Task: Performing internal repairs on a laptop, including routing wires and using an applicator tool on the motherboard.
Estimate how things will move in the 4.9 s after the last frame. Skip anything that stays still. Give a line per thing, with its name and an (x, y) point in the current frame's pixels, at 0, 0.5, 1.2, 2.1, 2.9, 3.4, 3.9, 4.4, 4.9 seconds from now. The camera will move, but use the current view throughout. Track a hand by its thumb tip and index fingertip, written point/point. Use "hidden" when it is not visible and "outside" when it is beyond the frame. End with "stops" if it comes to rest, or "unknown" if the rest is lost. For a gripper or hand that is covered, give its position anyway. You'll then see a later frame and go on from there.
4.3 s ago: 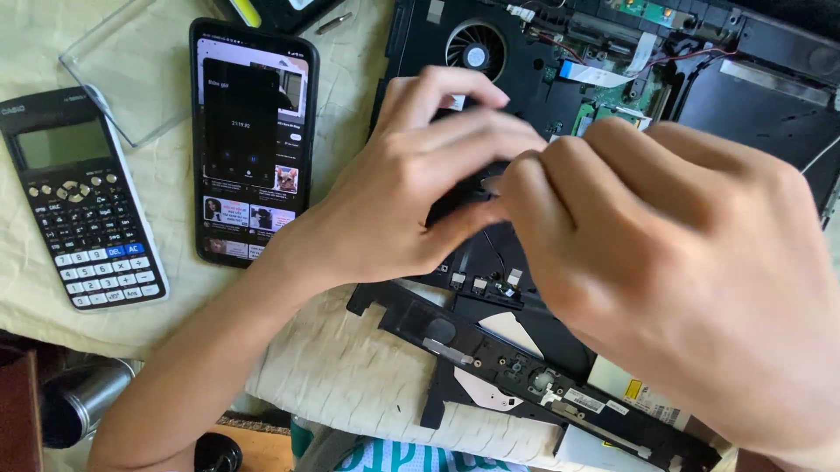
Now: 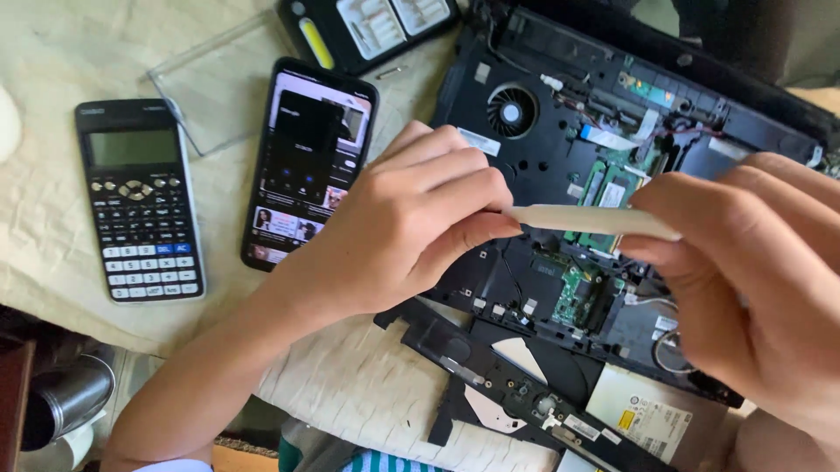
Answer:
white screwdriver handle: (593, 220) (743, 55) (740, 43) (700, 44) (707, 95) (710, 130) (812, 136) outside (515, 232)
small metal screwdriver bit: (507, 212) (246, 1) hidden hidden (487, 52) (608, 145) (678, 138) (656, 213) hidden
left hand: (521, 221)/(505, 215) (242, 14)/(235, 7) (262, 22)/(277, 3) outside (466, 45)/(472, 51) (599, 160)/(610, 166) (677, 171)/(711, 167) (695, 222)/(805, 168) (461, 246)/(489, 237)
right hand: (625, 211)/(642, 194) (778, 103)/(781, 80) (757, 72)/(793, 54) (764, 95)/(801, 82) outside outside outside outside (496, 249)/(493, 228)

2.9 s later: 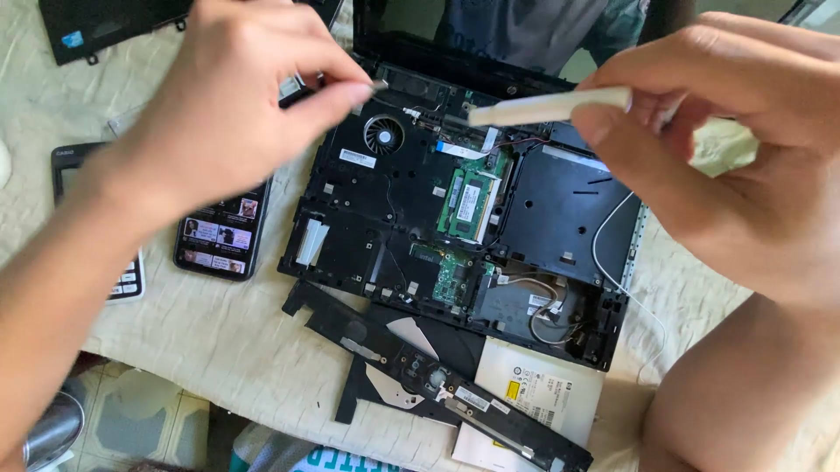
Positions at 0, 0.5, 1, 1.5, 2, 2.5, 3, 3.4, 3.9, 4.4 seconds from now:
white screwdriver handle: (549, 106) (547, 130) (614, 127) (620, 177) (423, 227) (415, 215) stops
small metal screwdriver bit: (378, 87) (445, 139) (484, 128) (494, 189) hidden hidden hidden hidden hidden hidden
left hand: (361, 82)/(366, 86) (426, 146)/(427, 147) (450, 141)/(458, 133) (464, 174)/(483, 120) (385, 243)/(407, 234) (378, 219)/(405, 211) (404, 231)/(407, 214) (403, 235)/(402, 218) (406, 232)/(403, 218) (405, 228)/(413, 222)
right hand: (656, 112)/(681, 73) (673, 138)/(700, 83) (667, 167)/(681, 95) (645, 203)/(657, 137) (408, 241)/(400, 222) (404, 224)/(406, 214) (408, 218)/(415, 218) (406, 223)/(411, 219) (411, 218)/(415, 220) (402, 217)/(460, 232)

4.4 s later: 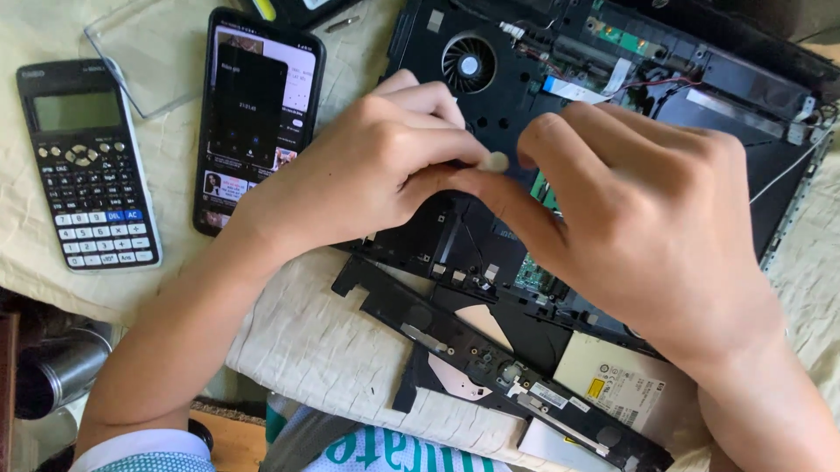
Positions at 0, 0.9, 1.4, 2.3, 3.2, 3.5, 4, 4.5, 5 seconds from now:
white screwdriver handle: (491, 163) (508, 171) (495, 171) (511, 176) (513, 180) (492, 183) (458, 153) (464, 147) (440, 159)
left hand: (469, 173)/(484, 166) (482, 191)/(493, 177) (492, 199)/(510, 179) (519, 210)/(493, 170) (509, 205)/(500, 179) (501, 211)/(508, 180) (443, 175)/(428, 142) (447, 165)/(435, 144) (454, 184)/(451, 152)
right hand: (470, 159)/(562, 187) (541, 180)/(512, 184) (510, 178)/(529, 195) (500, 174)/(545, 197) (497, 179)/(566, 214) (567, 224)/(492, 200) (428, 129)/(447, 149) (432, 133)/(458, 140) (438, 163)/(455, 155)

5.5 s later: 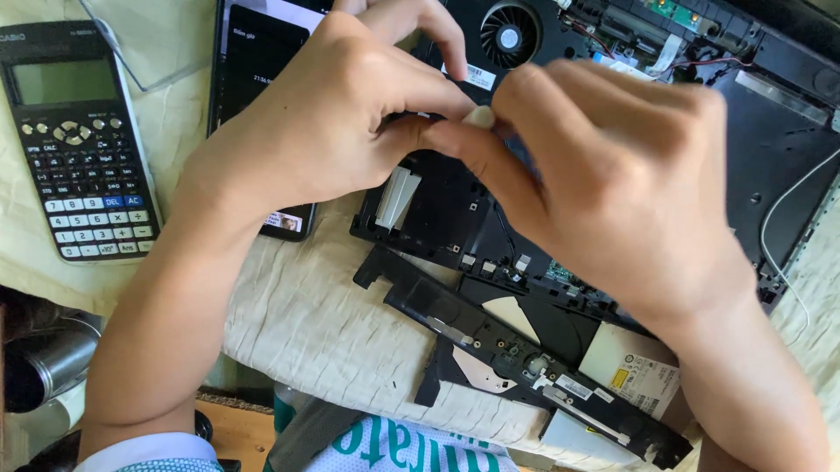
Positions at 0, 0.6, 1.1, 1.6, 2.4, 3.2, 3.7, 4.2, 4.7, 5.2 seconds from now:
white screwdriver handle: (478, 119) (479, 140) (478, 133) (474, 135) (469, 140) (480, 129) (488, 122) (479, 115) (487, 98) (492, 92)
left hand: (446, 136)/(454, 135) (455, 163)/(475, 133) (468, 158)/(483, 125) (484, 176)/(501, 118) (467, 165)/(485, 140) (511, 173)/(458, 119) (501, 156)/(464, 124) (508, 153)/(491, 114) (492, 118)/(503, 92) (499, 109)/(499, 90)
right hand: (441, 110)/(526, 139) (443, 140)/(544, 150) (459, 155)/(534, 157) (470, 141)/(501, 140) (476, 103)/(523, 156) (472, 124)/(502, 128) (473, 123)/(538, 150) (485, 105)/(492, 105) (528, 81)/(513, 79) (522, 70)/(513, 72)

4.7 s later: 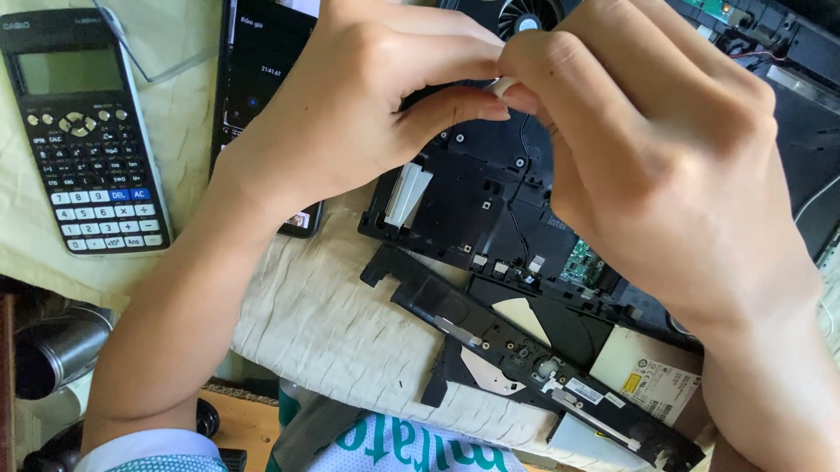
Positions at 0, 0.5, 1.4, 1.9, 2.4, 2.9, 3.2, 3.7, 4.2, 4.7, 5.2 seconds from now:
left hand: (506, 108)/(519, 80) (514, 98)/(514, 77) (516, 96)/(517, 73) (519, 115)/(510, 91) (488, 112)/(491, 83) (522, 130)/(504, 93) (485, 115)/(500, 107) (501, 124)/(492, 105) (517, 125)/(497, 97) (492, 102)/(509, 86) (490, 132)/(513, 93)
right hand: (545, 69)/(530, 66) (539, 56)/(530, 58) (526, 60)/(525, 50) (522, 53)/(551, 74) (482, 97)/(522, 35) (528, 63)/(548, 100) (510, 84)/(502, 114) (499, 68)/(552, 112) (482, 78)/(569, 79) (491, 62)/(540, 81) (523, 129)/(507, 118)

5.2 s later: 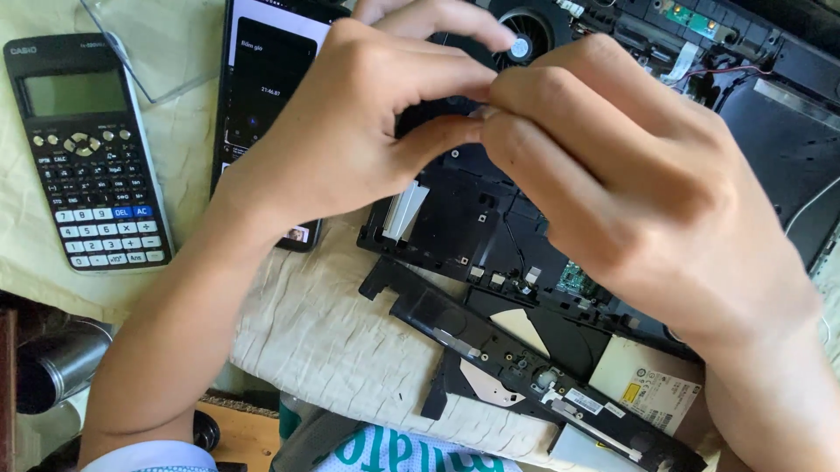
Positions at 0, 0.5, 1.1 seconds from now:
left hand: (481, 139)/(501, 102) (501, 144)/(519, 85) (498, 132)/(489, 95)
right hand: (511, 136)/(493, 125) (520, 105)/(493, 110) (507, 108)/(513, 111)

